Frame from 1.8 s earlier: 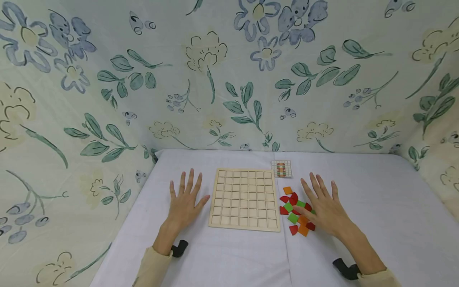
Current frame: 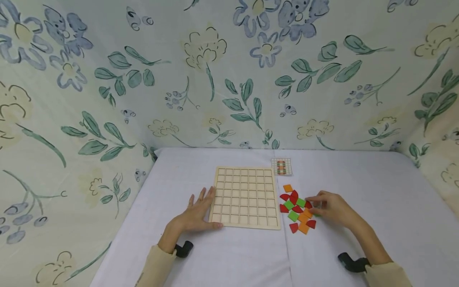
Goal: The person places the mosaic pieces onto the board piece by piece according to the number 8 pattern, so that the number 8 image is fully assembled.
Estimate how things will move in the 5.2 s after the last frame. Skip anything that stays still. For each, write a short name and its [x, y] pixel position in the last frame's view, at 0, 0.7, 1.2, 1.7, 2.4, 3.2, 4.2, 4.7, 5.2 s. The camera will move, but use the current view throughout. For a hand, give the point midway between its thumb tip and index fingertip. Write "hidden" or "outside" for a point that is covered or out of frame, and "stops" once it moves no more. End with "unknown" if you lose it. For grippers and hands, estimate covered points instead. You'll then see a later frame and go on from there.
red quarter-circle mosaic piece: [308, 205] [309, 206] [309, 203] [309, 202] [294, 194] [256, 179] [254, 178] stops
right hand: [312, 208] [313, 208] [313, 206] [313, 206] [298, 197] [262, 178] [259, 179] [258, 180] [277, 176]

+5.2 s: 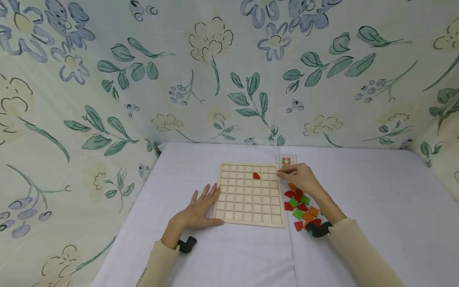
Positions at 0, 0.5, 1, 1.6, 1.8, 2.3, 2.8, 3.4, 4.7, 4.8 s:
orange square mosaic piece: [313, 211] [313, 211] [313, 211] [313, 211] [315, 212] [314, 212] [314, 204] [308, 194] [250, 175] [250, 175]
right hand: [282, 174] [307, 190] [309, 199] [315, 203] [317, 205] [317, 207] [320, 208] [316, 197] [255, 176] [255, 176]

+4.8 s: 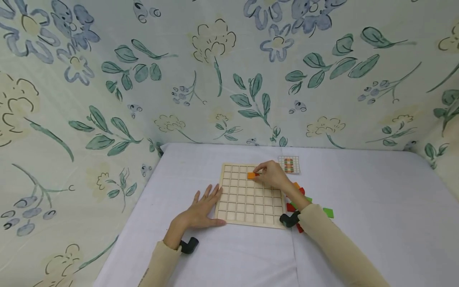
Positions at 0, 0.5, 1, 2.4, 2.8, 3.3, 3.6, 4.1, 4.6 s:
right hand: [257, 177] [259, 177] [291, 189] [310, 197] [307, 192] [307, 191] [306, 189] [308, 188] [310, 188]

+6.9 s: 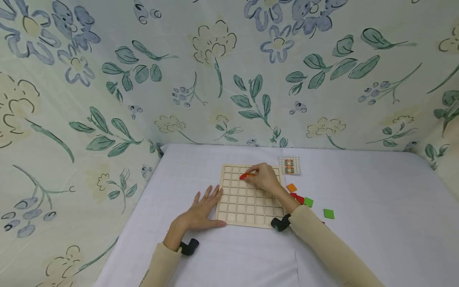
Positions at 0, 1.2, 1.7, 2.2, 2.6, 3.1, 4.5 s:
green square mosaic piece: [309, 202] [309, 202] [309, 202] [309, 198] [311, 197] [311, 196] [261, 184]
right hand: [249, 177] [299, 187] [306, 195] [313, 198] [318, 200] [318, 199] [267, 186]

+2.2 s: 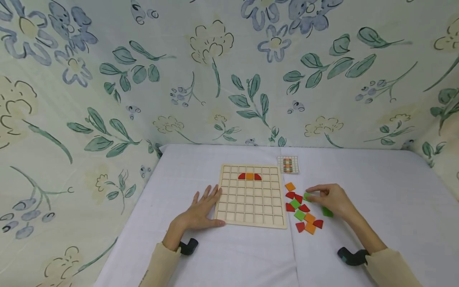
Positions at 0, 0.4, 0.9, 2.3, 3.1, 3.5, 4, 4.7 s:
green square mosaic piece: [307, 196] [309, 196] [309, 194] [260, 183] stops
right hand: [311, 197] [316, 198] [316, 197] [266, 185] [263, 185] [272, 184] [306, 196] [305, 205]

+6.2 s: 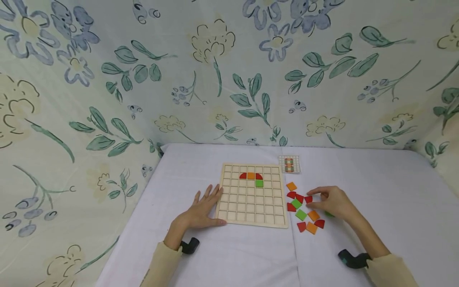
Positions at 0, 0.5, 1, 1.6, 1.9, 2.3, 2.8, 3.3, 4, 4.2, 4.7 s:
red quarter-circle mosaic piece: [308, 199] [309, 199] [306, 196] [271, 191] [262, 191] stops
right hand: [312, 201] [315, 202] [312, 198] [277, 193] [267, 194] [265, 193] [263, 192] [261, 193] [261, 193] [261, 192] [287, 187]

